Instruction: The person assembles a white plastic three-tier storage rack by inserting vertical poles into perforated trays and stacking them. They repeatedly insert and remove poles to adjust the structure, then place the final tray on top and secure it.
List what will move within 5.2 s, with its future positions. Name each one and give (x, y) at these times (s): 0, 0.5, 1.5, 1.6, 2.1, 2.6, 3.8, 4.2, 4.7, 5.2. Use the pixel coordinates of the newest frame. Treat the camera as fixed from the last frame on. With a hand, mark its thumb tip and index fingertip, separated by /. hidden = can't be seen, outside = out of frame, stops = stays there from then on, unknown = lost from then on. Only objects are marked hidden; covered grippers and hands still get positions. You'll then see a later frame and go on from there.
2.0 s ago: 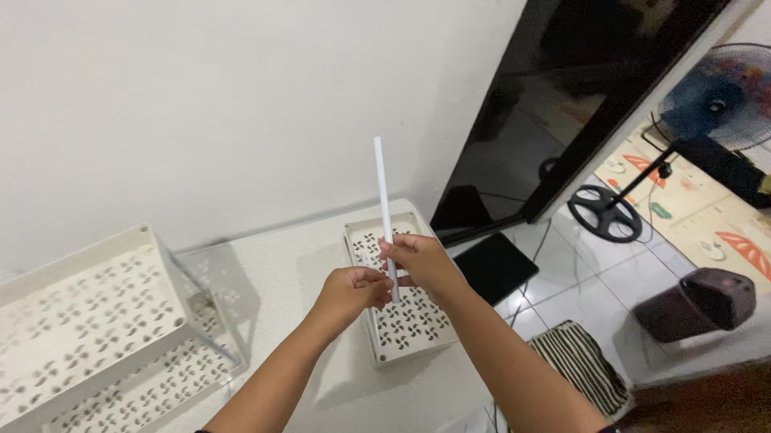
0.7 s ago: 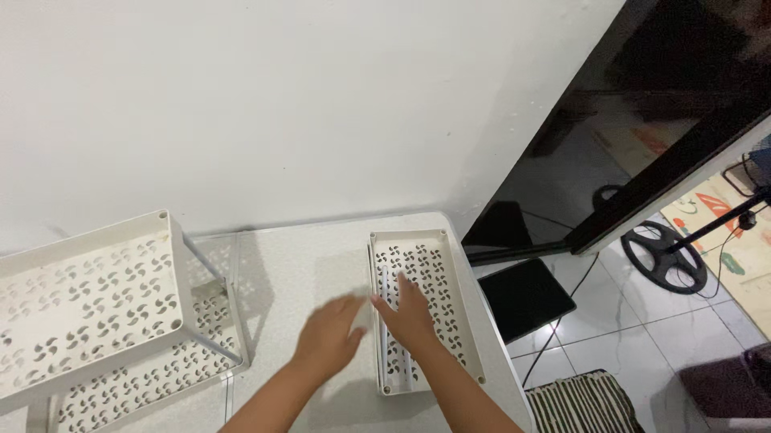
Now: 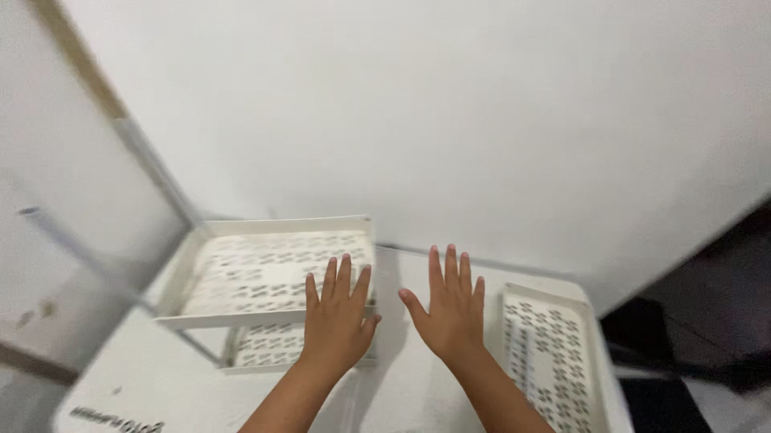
white plastic pole: (89, 260) (89, 260) (123, 271) (120, 272) (108, 263) (80, 273) (302, 232) (428, 273) (551, 357) (533, 394)
left hand: (376, 320)/(366, 265) (235, 322)/(221, 287) (165, 319)/(174, 318) (164, 320)/(172, 318) (203, 306)/(206, 301) (181, 307)/(191, 297) (264, 295)/(275, 290) (372, 318)/(378, 309) (540, 427)/(548, 406) outside
right hand: (401, 291)/(436, 250) (268, 306)/(303, 250) (122, 298)/(129, 301) (122, 298)/(129, 300) (77, 245)/(106, 282) (39, 257)/(72, 293) (299, 236)/(311, 219) (423, 273)/(426, 262) (548, 362)/(550, 356) (530, 406)/(541, 400)

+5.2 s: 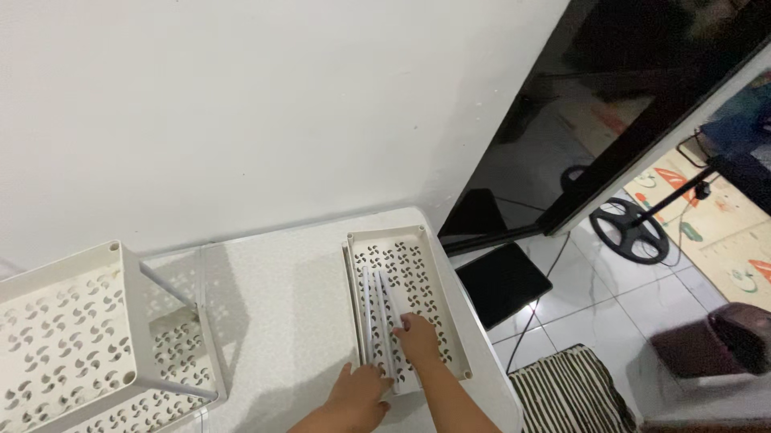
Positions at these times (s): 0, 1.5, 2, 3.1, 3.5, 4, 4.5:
white plastic pole: outside outside outside outside outside (81, 339) (375, 304)
left hand: (385, 411)/(390, 385) outside outside outside outside outside/(57, 411) (336, 393)/(337, 351)
right hand: (394, 331)/(403, 319) outside outside outside outside (66, 394)/(98, 378) (370, 339)/(380, 343)

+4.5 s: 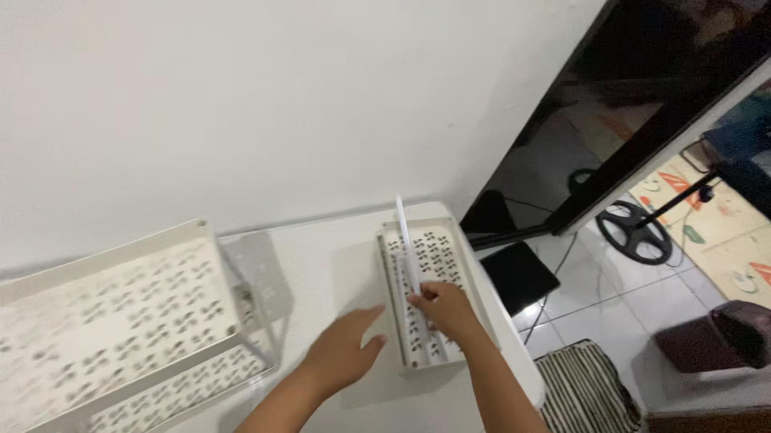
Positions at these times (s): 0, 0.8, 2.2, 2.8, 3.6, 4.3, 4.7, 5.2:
white plastic pole: (412, 271) (444, 301) hidden hidden hidden hidden hidden hidden
white two-tier perforated rack: (133, 337) (133, 337) (93, 367) (186, 349) (240, 388) (261, 395) (258, 398) (254, 397)
left hand: (383, 338)/(382, 306) (420, 357)/(423, 326) (85, 375)/(95, 361) (24, 304)/(43, 303) (129, 347)/(135, 340) (159, 331)/(141, 300) (152, 329)/(152, 310) (150, 329)/(152, 308)
right hand: (408, 299)/(414, 305) (437, 326)/(448, 304) (202, 337)/(207, 332) (129, 256)/(127, 240) (187, 295)/(175, 280) (167, 310)/(174, 301) (161, 314)/(173, 309) (158, 314)/(178, 310)

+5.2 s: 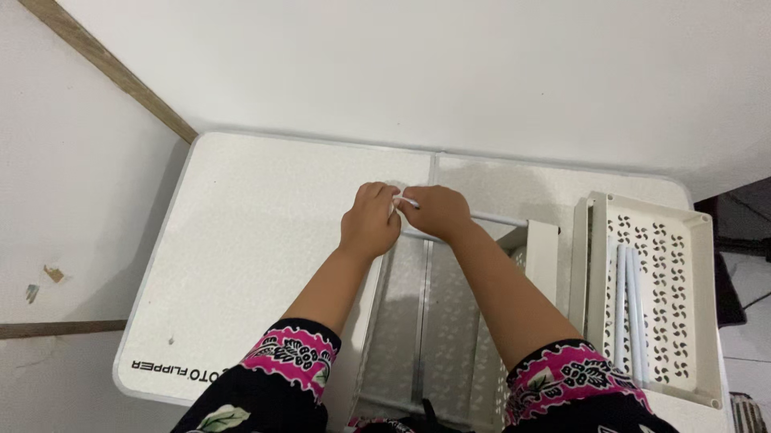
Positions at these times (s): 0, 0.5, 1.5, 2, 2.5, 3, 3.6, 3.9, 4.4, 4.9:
white two-tier perforated rack: (440, 313) (446, 299) (440, 217) (442, 210) (443, 210) (443, 209) (443, 213) (446, 214) (433, 206) (440, 214)
left hand: (391, 213)/(397, 193) (399, 211)/(368, 162) (355, 233)/(358, 250) (362, 231)/(368, 241) (364, 230)/(364, 247) (361, 229)/(361, 250) (362, 229)/(362, 249) (364, 231)/(363, 251) (358, 233)/(359, 254) (359, 229)/(357, 249)
right hand: (397, 201)/(407, 203) (391, 207)/(415, 191) (376, 298)/(377, 292) (373, 286)/(379, 279) (366, 288)/(385, 287) (367, 286)/(378, 284) (365, 284)/(380, 286) (364, 288)/(382, 286) (367, 287)/(381, 289) (361, 293)/(381, 292)

